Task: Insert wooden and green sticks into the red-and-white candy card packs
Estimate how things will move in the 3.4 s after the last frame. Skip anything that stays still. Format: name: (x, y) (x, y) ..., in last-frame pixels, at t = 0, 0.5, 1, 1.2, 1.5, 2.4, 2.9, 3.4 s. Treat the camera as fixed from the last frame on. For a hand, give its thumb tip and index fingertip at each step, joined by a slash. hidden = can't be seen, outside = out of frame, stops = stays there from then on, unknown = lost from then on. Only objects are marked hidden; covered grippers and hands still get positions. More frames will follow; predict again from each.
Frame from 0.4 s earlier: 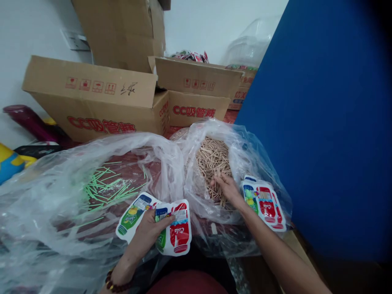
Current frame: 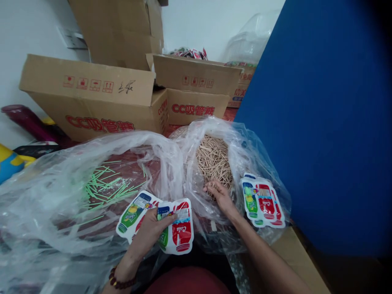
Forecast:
red-and-white candy card pack: (175, 226) (175, 226) (176, 226) (182, 225) (198, 221) (208, 217) (206, 211) (208, 209)
small bunch of wooden sticks: hidden hidden hidden (218, 189) (224, 183) (222, 185) (218, 190) (220, 189)
left hand: (178, 215)/(176, 221) (178, 214)/(176, 221) (179, 215)/(178, 220) (185, 213)/(184, 218) (201, 210)/(200, 213) (210, 208)/(208, 210) (214, 202)/(212, 200) (214, 199)/(211, 200)
right hand: (209, 187)/(206, 187) (213, 180)/(212, 186) (212, 188)/(209, 191) (221, 181)/(217, 184) (231, 171)/(228, 171) (223, 177)/(219, 177) (213, 187)/(209, 186) (217, 175)/(212, 180)

